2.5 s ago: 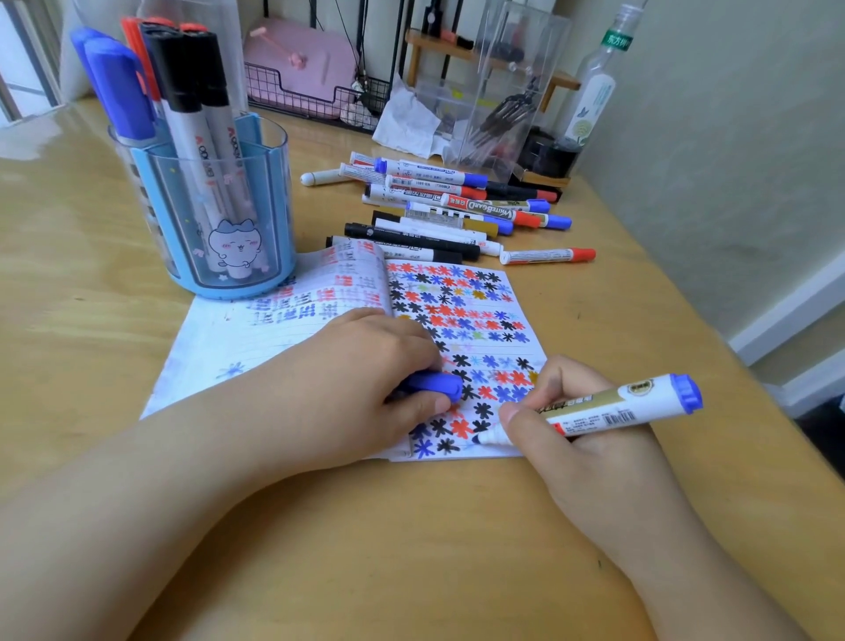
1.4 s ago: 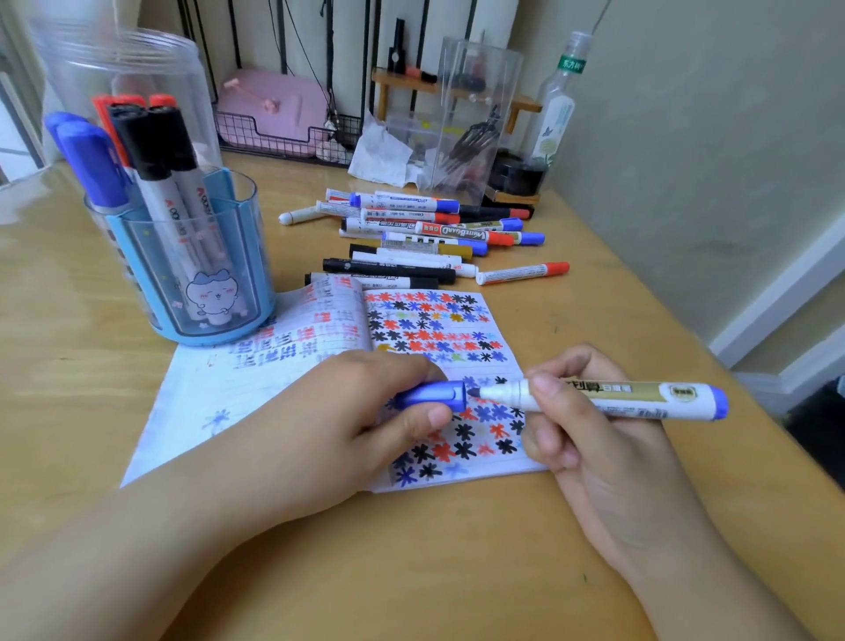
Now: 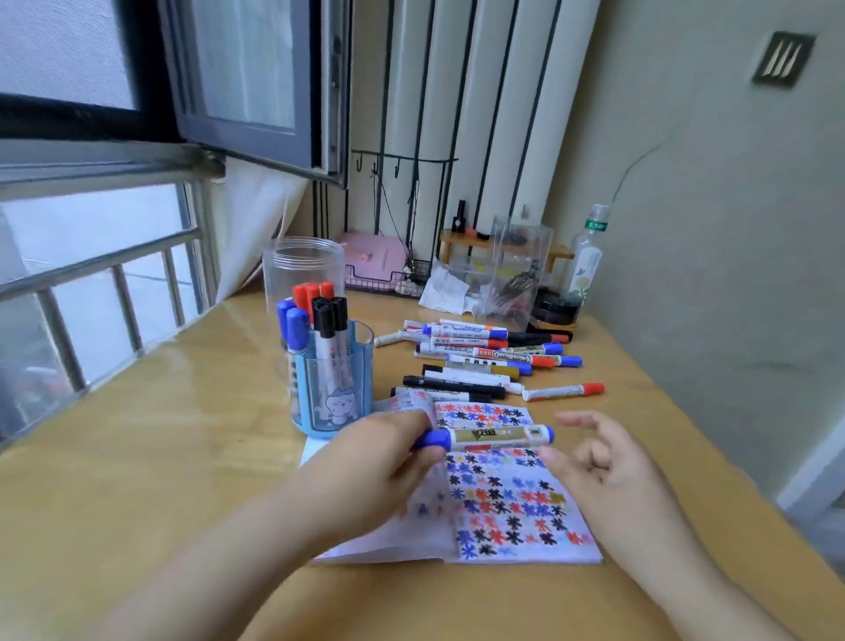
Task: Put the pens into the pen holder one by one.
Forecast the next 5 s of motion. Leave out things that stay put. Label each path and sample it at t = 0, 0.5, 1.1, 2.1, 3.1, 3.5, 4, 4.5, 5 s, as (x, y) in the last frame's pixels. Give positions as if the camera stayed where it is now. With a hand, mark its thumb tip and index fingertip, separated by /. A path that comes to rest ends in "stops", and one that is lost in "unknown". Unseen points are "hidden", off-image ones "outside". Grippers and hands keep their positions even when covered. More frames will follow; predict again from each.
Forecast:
blue marker with white and gold barrel: (491, 436) (411, 385) (394, 339) (377, 295) (370, 302) (408, 326) (403, 306) (336, 368) (342, 372)
blue marker cap: (432, 439) (410, 361) (438, 311) (402, 241) (397, 253) (441, 281) (444, 271) (342, 326) (360, 330)
left hand: (447, 437)/(424, 449) (299, 395)/(293, 379) (283, 413)/(292, 360) (304, 404)/(316, 374) (309, 374)/(326, 333) (311, 435)/(338, 366) (316, 421)/(323, 367) (308, 429)/(323, 373) (443, 405)/(445, 393)
right hand: (535, 442)/(547, 420) (389, 392)/(403, 397) (393, 322)/(393, 330) (375, 265)/(390, 283) (367, 272)/(374, 286) (410, 291)/(416, 312) (406, 281)/(408, 298) (324, 335)/(352, 367) (498, 390)/(495, 381)

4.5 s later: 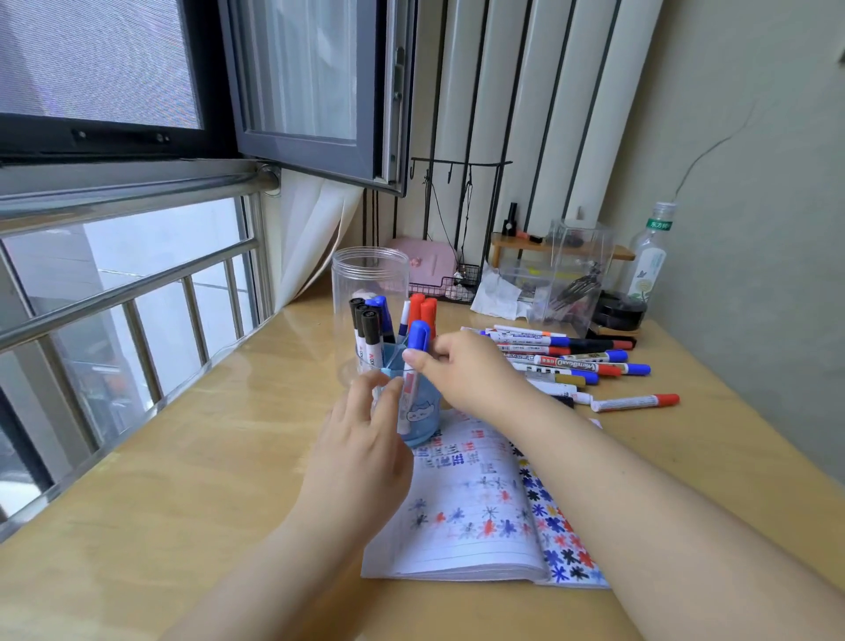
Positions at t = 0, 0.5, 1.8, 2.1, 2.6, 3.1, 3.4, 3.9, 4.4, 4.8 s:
blue marker cap: (417, 337) (436, 341) stops
light blue pen holder: (407, 397) (390, 392) stops
white whiteboard marker with black end: (521, 406) (526, 406) (660, 487) (641, 501) (641, 508) (754, 574) (737, 483) (737, 556) (724, 557) (727, 559)
black whiteboard marker cap: (463, 401) (463, 402) (615, 467) (589, 488) (597, 495) (578, 494) (572, 504) (570, 510) stops
left hand: (390, 442)/(402, 385) (525, 419)/(524, 406) (623, 459)/(621, 449) (613, 487)/(600, 484) (616, 494)/(592, 510) (606, 502)/(599, 494) (603, 513)/(594, 503) (597, 518)/(593, 503) stops
right hand: (402, 347)/(430, 380) (573, 403)/(568, 392) (615, 485)/(589, 442) (607, 503)/(615, 514) (624, 507)/(596, 498) (700, 517)/(685, 474) (687, 531)/(663, 501) (631, 539)/(664, 560) (632, 547)/(682, 573) (632, 540)/(679, 570)

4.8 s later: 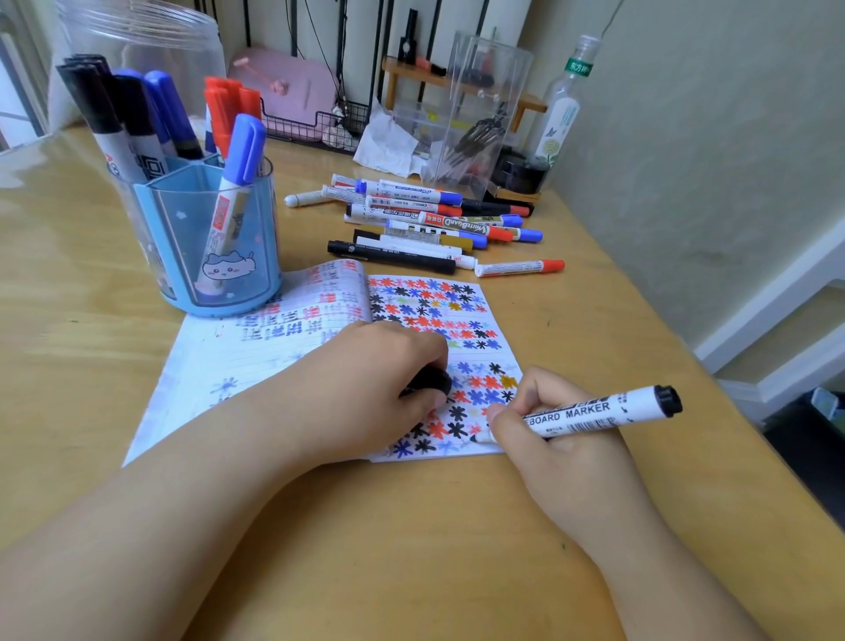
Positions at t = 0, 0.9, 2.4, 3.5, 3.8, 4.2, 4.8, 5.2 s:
white whiteboard marker with black end: (584, 416) (639, 406) outside hidden hidden hidden hidden hidden
black whiteboard marker cap: (429, 379) (448, 369) outside hidden hidden hidden hidden hidden
all-black marker: (397, 258) (397, 258) (397, 258) (397, 258) (397, 258) (397, 258) (404, 254) (529, 306)
black marker cap: (346, 248) (346, 248) (346, 248) (346, 248) (346, 248) (346, 248) (355, 249) (499, 359)
left hand: (454, 387)/(452, 369) (470, 375)/(469, 372) outside outside/(804, 624) (524, 429)/(506, 397) (407, 293)/(399, 288) (404, 292)/(399, 283) (436, 297)/(436, 286)
right hand: (489, 405)/(532, 432) (545, 373)/(553, 394) outside outside (553, 434)/(532, 372) (450, 274)/(440, 244) (417, 251)/(426, 242) (516, 294)/(528, 279)

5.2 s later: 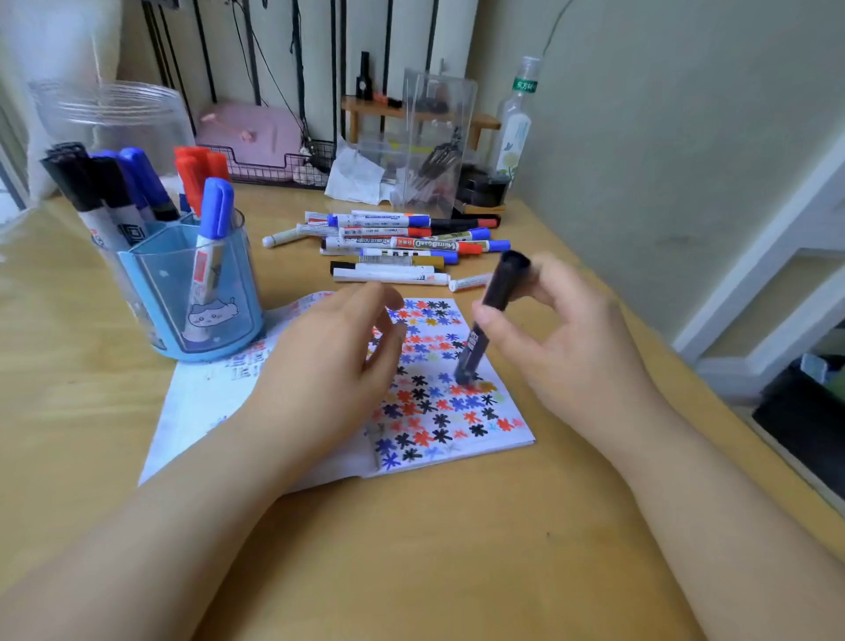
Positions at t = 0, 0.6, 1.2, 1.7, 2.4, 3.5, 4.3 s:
all-black marker: (488, 317) (461, 392) (531, 374) (551, 426) (560, 392) (553, 398) (584, 376)
black marker cap: (467, 369) (436, 381) (417, 347) (414, 393) (424, 408) (424, 407) (451, 390)
left hand: (405, 320)/(405, 308) (450, 387)/(430, 392) (428, 356)/(401, 362) (423, 402)/(422, 389) (437, 420)/(438, 401) (435, 418)/(436, 404) (460, 394)/(462, 398)
right hand: (475, 308)/(482, 295) (450, 394)/(450, 395) (497, 366)/(475, 327) (516, 379)/(482, 369) (484, 410)/(506, 430) (474, 414)/(500, 437) (507, 378)/(516, 387)

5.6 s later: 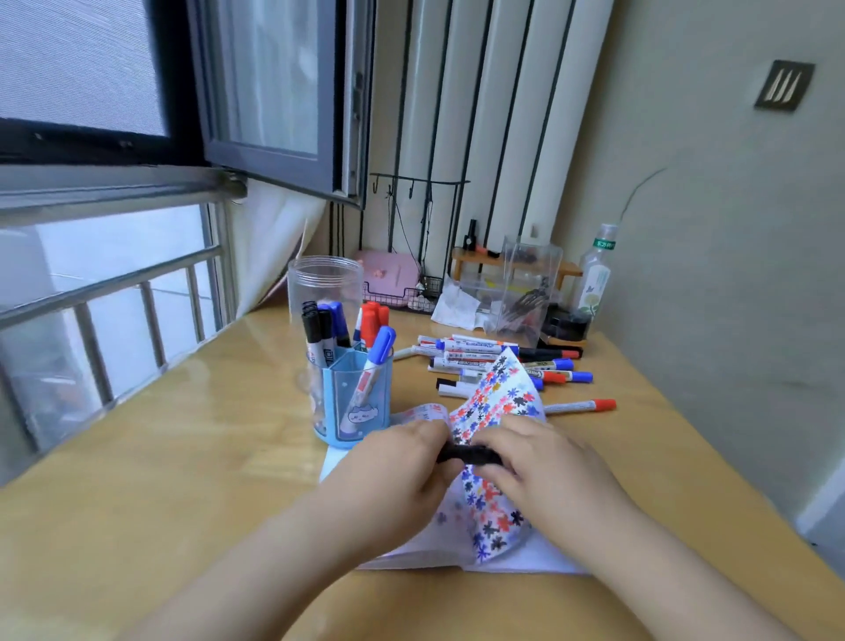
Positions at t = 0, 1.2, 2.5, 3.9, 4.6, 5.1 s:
all-black marker: (486, 456) (335, 303) (329, 322) stops
black marker cap: (450, 452) (327, 351) hidden hidden hidden hidden
red and white marker: (572, 407) hidden hidden (570, 407) (550, 519) (646, 531)
red marker cap: (605, 404) (605, 404) (605, 404) (547, 458) (522, 510) (488, 473)
notebook page with colorful asterisks: (495, 443) (495, 443) (495, 472) (524, 482) stops
left hand: (462, 441)/(448, 444) (321, 394)/(321, 361) (457, 436)/(470, 418) (540, 441)/(533, 432) (532, 504)/(511, 519) (514, 487)/(481, 484)
right hand: (468, 448)/(456, 421) (318, 287)/(340, 308) (510, 378)/(491, 381) (552, 413)/(551, 421) (542, 527)/(528, 511) (600, 515)/(637, 559)

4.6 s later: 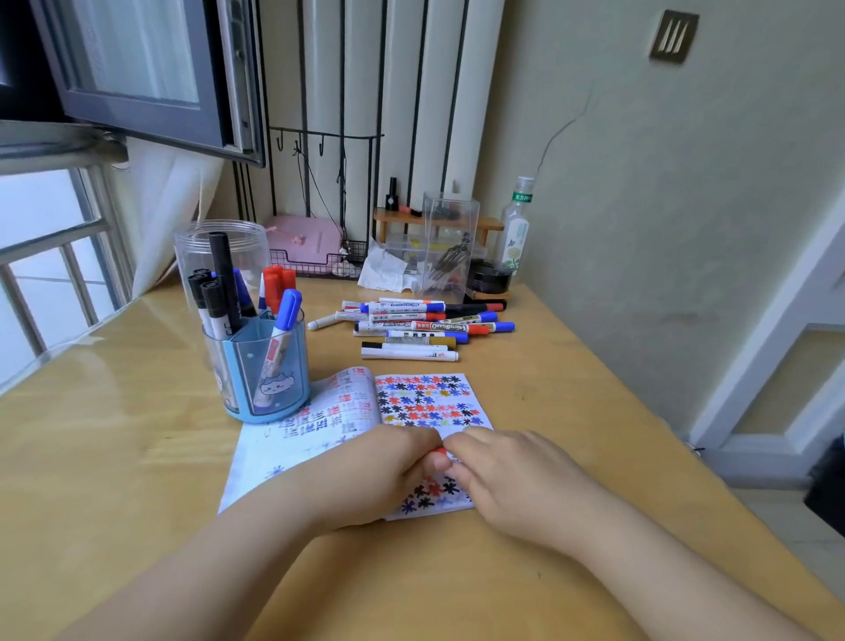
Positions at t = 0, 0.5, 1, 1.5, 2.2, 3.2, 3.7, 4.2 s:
red and white marker: (461, 459) (544, 454) (567, 452) (557, 453) (557, 462) (567, 445) (563, 455) (568, 461)
red marker cap: (440, 455) (404, 425) (440, 459) (449, 448) (450, 465) (462, 455) (488, 461) (497, 469)
left hand: (449, 448)/(430, 466) (426, 434)/(400, 437) (462, 466)/(452, 453) (468, 450)/(465, 444) (470, 468)/(467, 456) (480, 464)/(480, 465) unknown
right hand: (454, 468)/(448, 456) (511, 448)/(543, 482) (530, 441)/(508, 419) (489, 447)/(507, 467) (496, 469)/(527, 483) (519, 441)/(516, 448) (538, 445)/(511, 459) (524, 436)/(537, 475)

